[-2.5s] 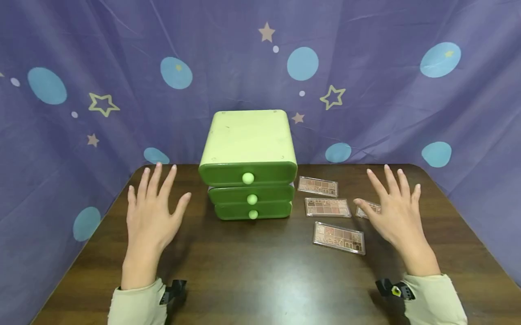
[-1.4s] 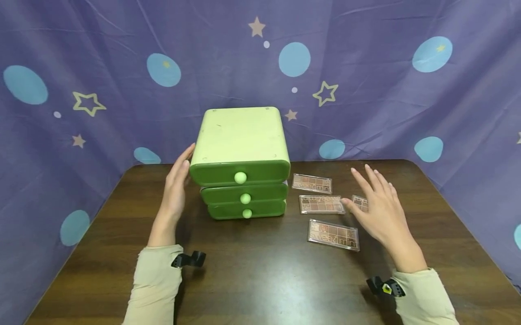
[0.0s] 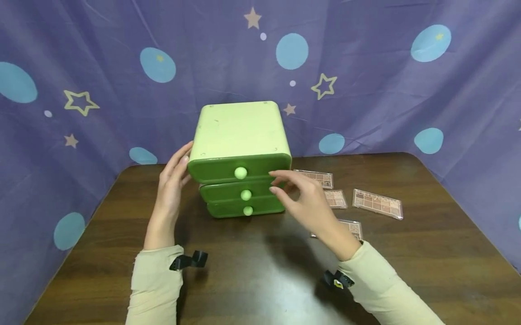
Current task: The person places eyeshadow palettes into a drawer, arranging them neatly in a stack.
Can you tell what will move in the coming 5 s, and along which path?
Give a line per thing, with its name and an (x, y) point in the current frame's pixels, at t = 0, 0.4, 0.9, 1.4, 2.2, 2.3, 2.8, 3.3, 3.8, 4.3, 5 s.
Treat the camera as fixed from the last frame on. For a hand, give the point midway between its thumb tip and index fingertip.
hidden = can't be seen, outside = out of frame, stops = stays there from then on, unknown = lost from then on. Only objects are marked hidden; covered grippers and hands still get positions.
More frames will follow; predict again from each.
green drawer with round knob: (240, 168) (240, 168) (240, 169) (239, 175) (240, 188) (241, 190) (242, 197) (242, 198) stops
right hand: (265, 183) (240, 176) (233, 176) (232, 186) (234, 206) (234, 209) (236, 223) (236, 232) (236, 236) (243, 241) (303, 248)

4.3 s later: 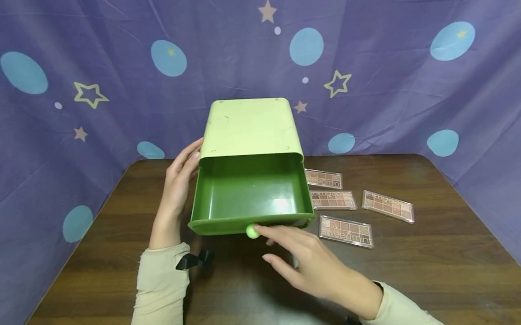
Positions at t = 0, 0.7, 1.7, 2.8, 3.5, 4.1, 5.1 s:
clear eyeshadow palette: (346, 231) (346, 231) (344, 230) (346, 227) (348, 208) (352, 194) (305, 188)
right hand: (254, 241) (313, 250) (339, 233) (339, 229) (340, 211) (346, 199) (300, 195)

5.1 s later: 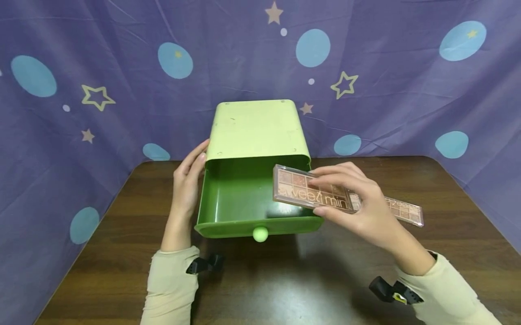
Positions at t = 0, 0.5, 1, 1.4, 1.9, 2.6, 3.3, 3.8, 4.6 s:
clear eyeshadow palette: (313, 191) (285, 188) (265, 194) (257, 198) (256, 200) (251, 206) stops
right hand: (307, 198) (279, 194) (258, 195) (251, 197) (248, 202) (244, 206) (254, 191) (300, 188) (339, 190)

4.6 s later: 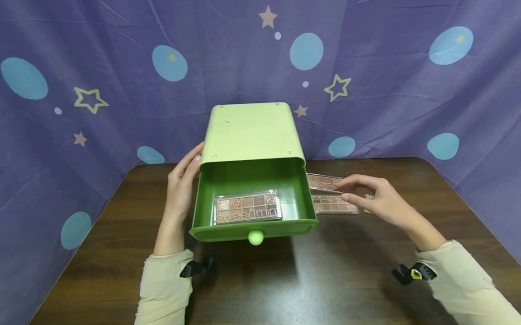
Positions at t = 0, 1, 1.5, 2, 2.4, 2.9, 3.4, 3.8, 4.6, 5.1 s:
clear eyeshadow palette: (335, 204) (335, 204) (334, 205) (334, 204) (338, 200) (344, 194) (348, 191) (343, 191) (300, 190) (272, 192)
right hand: (334, 192) (334, 199) (325, 207) (326, 206) (331, 199) (337, 198) (341, 196) (337, 193) (295, 195) (267, 197)

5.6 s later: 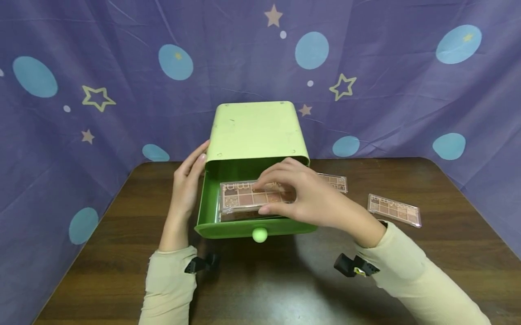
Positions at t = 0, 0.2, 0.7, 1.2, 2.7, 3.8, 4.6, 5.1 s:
right hand: (251, 201) (247, 203) (247, 209) (249, 209) (312, 185) (378, 192) (394, 202) (384, 207)

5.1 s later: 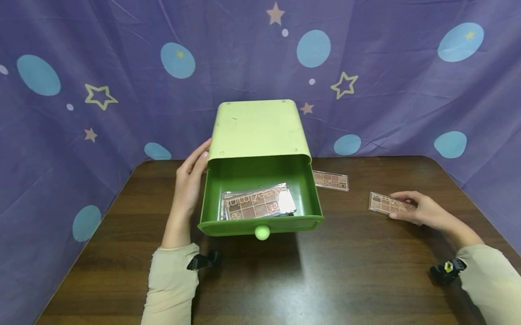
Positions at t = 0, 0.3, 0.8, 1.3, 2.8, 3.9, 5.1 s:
clear eyeshadow palette: (396, 208) (395, 207) (394, 207) (391, 198) (341, 189) (271, 192) (255, 203)
right hand: (385, 205) (382, 208) (381, 203) (379, 197) (332, 192) (260, 195) (246, 206)

